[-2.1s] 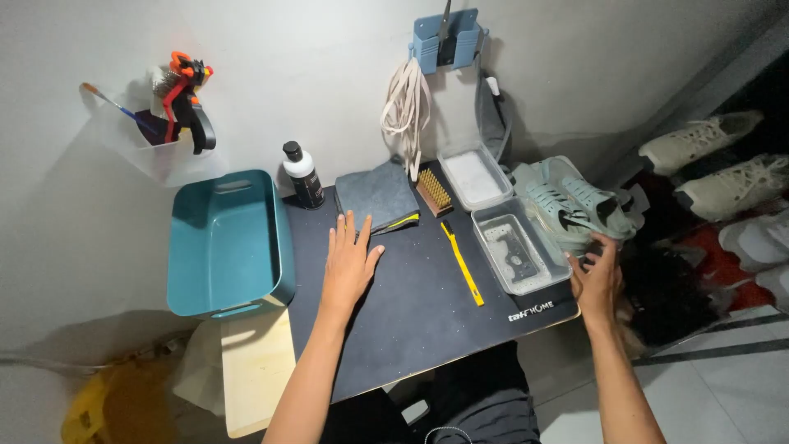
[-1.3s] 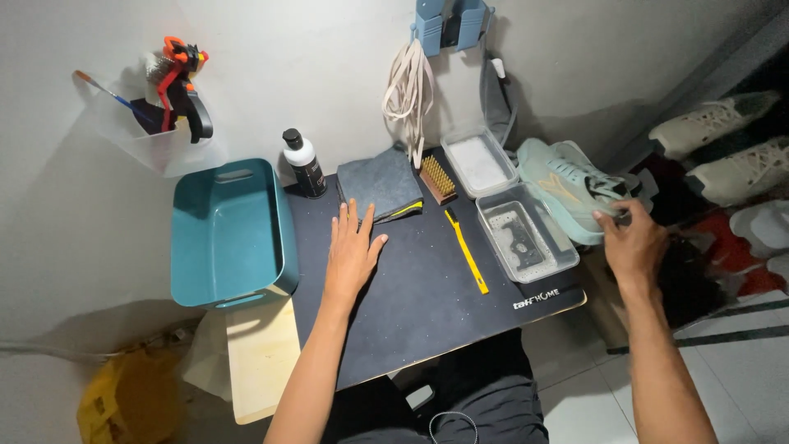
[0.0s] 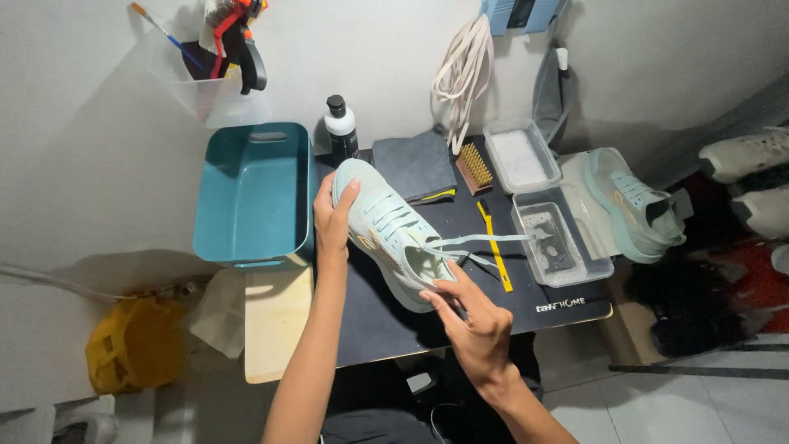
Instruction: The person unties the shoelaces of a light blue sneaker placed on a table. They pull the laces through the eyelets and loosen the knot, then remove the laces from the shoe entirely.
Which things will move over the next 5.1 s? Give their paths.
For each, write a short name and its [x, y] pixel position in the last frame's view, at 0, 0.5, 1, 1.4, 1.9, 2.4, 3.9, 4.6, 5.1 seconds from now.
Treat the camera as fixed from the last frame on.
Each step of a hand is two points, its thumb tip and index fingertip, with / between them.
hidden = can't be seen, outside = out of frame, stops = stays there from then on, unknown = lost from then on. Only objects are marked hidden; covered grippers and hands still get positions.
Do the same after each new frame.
light blue sneaker: [392, 234] [386, 242] [389, 245] [390, 243] [389, 245] [387, 243] [380, 198] stops
light blue shoelace: [407, 229] [424, 257] [411, 257] [410, 250] [398, 240] [391, 233] [400, 210] stops
left hand: [355, 182]/[350, 169] [367, 188]/[351, 170] [378, 191]/[360, 170] [368, 188]/[363, 170] [367, 183]/[374, 167] [369, 179]/[369, 167] [376, 196]/[388, 187] [377, 203]/[388, 198] [377, 202]/[391, 182]
right hand: [428, 297]/[436, 287] [456, 268]/[454, 257] [453, 267]/[444, 253] [428, 236]/[419, 232] [382, 219]/[381, 214] [393, 227]/[385, 214] [400, 194]/[402, 190] [407, 183]/[409, 183] [403, 185]/[406, 187]

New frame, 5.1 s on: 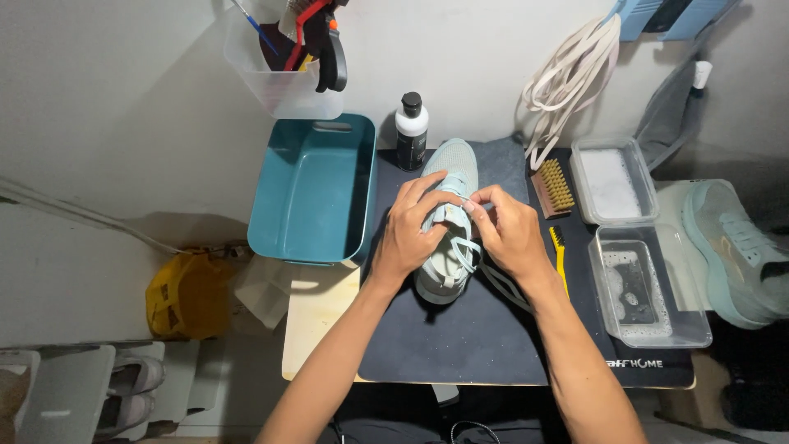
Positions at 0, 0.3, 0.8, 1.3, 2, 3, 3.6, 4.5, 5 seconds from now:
light blue shoelace: [462, 228] [463, 226] [464, 227] [465, 229] [463, 223] [482, 221] [464, 215] [465, 207] [466, 205]
left hand: [440, 221]/[460, 203] [441, 219]/[459, 208] [438, 218]/[455, 197] [442, 213]/[458, 193] [449, 206]/[454, 189] [448, 205]/[450, 191] [450, 207]/[457, 191] [444, 199]/[458, 188] [434, 192]/[453, 185]
right hand: [471, 205]/[474, 206] [474, 200]/[476, 202] [465, 230]/[482, 194] [482, 224]/[479, 188] [472, 213]/[476, 195] [541, 222]/[535, 212] [467, 204]/[479, 191] [478, 194]/[479, 192] [469, 200]/[473, 200]

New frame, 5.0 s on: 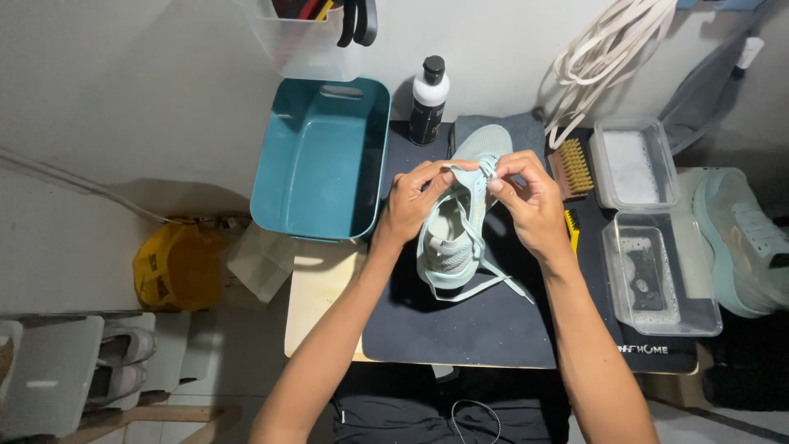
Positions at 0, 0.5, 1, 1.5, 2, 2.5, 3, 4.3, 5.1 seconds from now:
left hand: [456, 167]/[476, 160] [464, 177]/[481, 174] [461, 185]/[460, 172] [457, 220]/[457, 218] [461, 207]/[443, 222] [466, 208]/[451, 209] [463, 214]/[447, 219] [469, 220]/[462, 222] [469, 210]/[443, 222]
right hand: [489, 178]/[492, 177] [502, 182]/[499, 185] [485, 187]/[487, 179] [487, 186]/[484, 180] [488, 191]/[490, 186] [491, 189]/[486, 191] [491, 191]/[484, 192] [485, 189]/[482, 193] [487, 200]/[488, 208]

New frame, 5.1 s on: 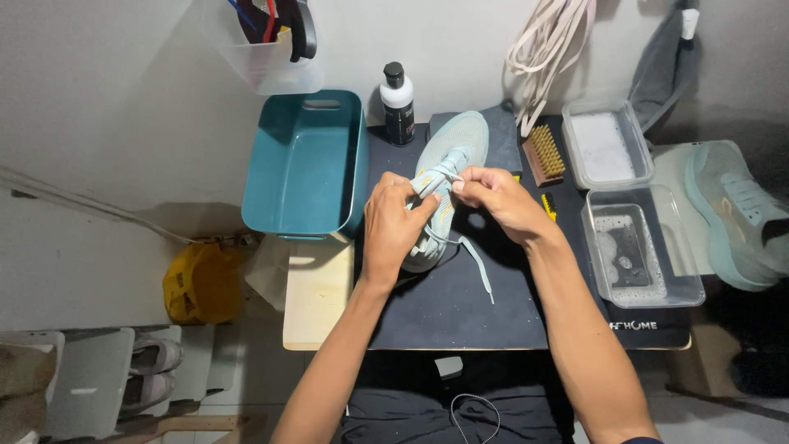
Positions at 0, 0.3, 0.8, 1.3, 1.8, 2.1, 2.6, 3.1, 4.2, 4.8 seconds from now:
light blue sneaker: [444, 189] [444, 191] [444, 192] [443, 194] [453, 207] [453, 206] [452, 203] [450, 199] [446, 207] [436, 210]
light blue shoelace: [446, 179] [447, 179] [449, 177] [448, 177] [451, 187] [449, 186] [437, 195] [442, 187] [432, 192] [415, 200]
left hand: [438, 198]/[416, 212] [438, 201]/[424, 212] [435, 195]/[422, 206] [427, 193]/[420, 196] [445, 202]/[433, 205] [440, 204]/[432, 206] [409, 213]/[407, 201] [456, 224]/[430, 211] [425, 186]/[401, 140] [390, 212]/[396, 169]
right hand: [456, 188]/[457, 195] [450, 193]/[451, 189] [461, 188]/[455, 175] [435, 221]/[459, 181] [468, 192]/[472, 161] [467, 186]/[471, 167] [472, 190]/[470, 179] [473, 218]/[480, 183] [481, 227]/[476, 208] [479, 223]/[481, 218]

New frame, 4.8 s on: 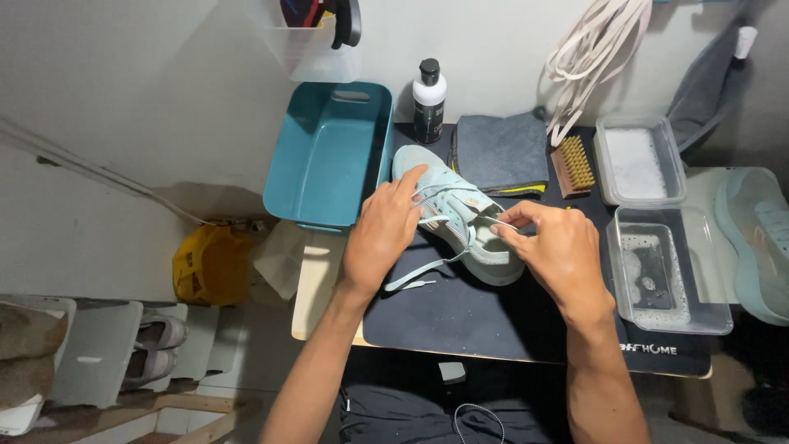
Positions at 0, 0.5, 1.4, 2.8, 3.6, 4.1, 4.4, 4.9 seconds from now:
light blue sneaker: [460, 213] [457, 214] [466, 214] [452, 207] [460, 203] [456, 207] [478, 220] [478, 216]
light blue shoelace: [440, 201] [435, 201] [456, 190] [452, 195] [440, 197] [415, 184] [424, 158] [488, 150]
left hand: [414, 211]/[425, 168] [423, 205]/[386, 138] [439, 194]/[456, 159] [446, 214]/[443, 214] [437, 221]/[433, 229] [394, 168]/[402, 162] [463, 142]/[474, 106] [504, 110]/[506, 102]
right hand: [504, 231]/[506, 226] [491, 236]/[495, 232] [495, 235]/[503, 217] [464, 223]/[480, 236] [466, 224]/[477, 221] [466, 218]/[475, 220] [528, 208]/[512, 167] [495, 169]/[490, 157]

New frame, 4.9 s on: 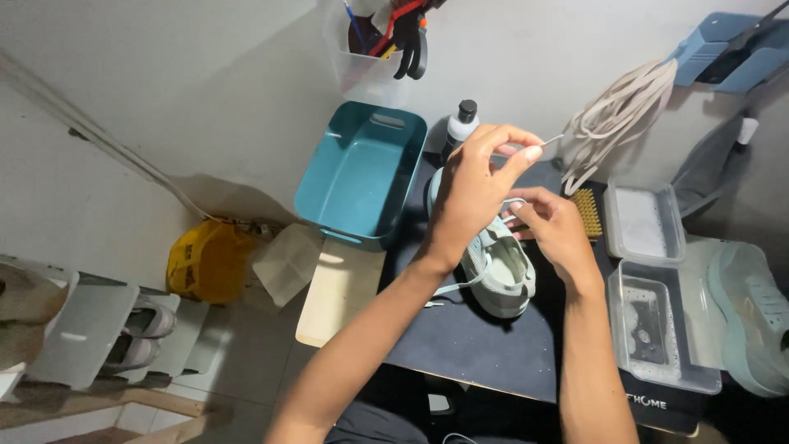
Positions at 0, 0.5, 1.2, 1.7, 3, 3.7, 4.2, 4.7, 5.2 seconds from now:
light blue sneaker: [491, 247] [490, 236] [490, 236] [483, 238] [469, 238] stops
light blue shoelace: [515, 185] [497, 197] [487, 209] [484, 201] [480, 213] stops
left hand: [538, 152]/[539, 146] [505, 254]/[511, 193] [484, 206]/[486, 209] [487, 213]/[489, 209] [463, 199]/[471, 203] [466, 205]/[470, 205] stops
right hand: [513, 205]/[509, 194] [508, 235]/[513, 204] [502, 220]/[500, 200] [498, 215]/[502, 191] [499, 288]/[480, 275] [482, 266]/[480, 263] [480, 275]/[478, 272] [476, 267]/[476, 266] [471, 263]/[478, 277]

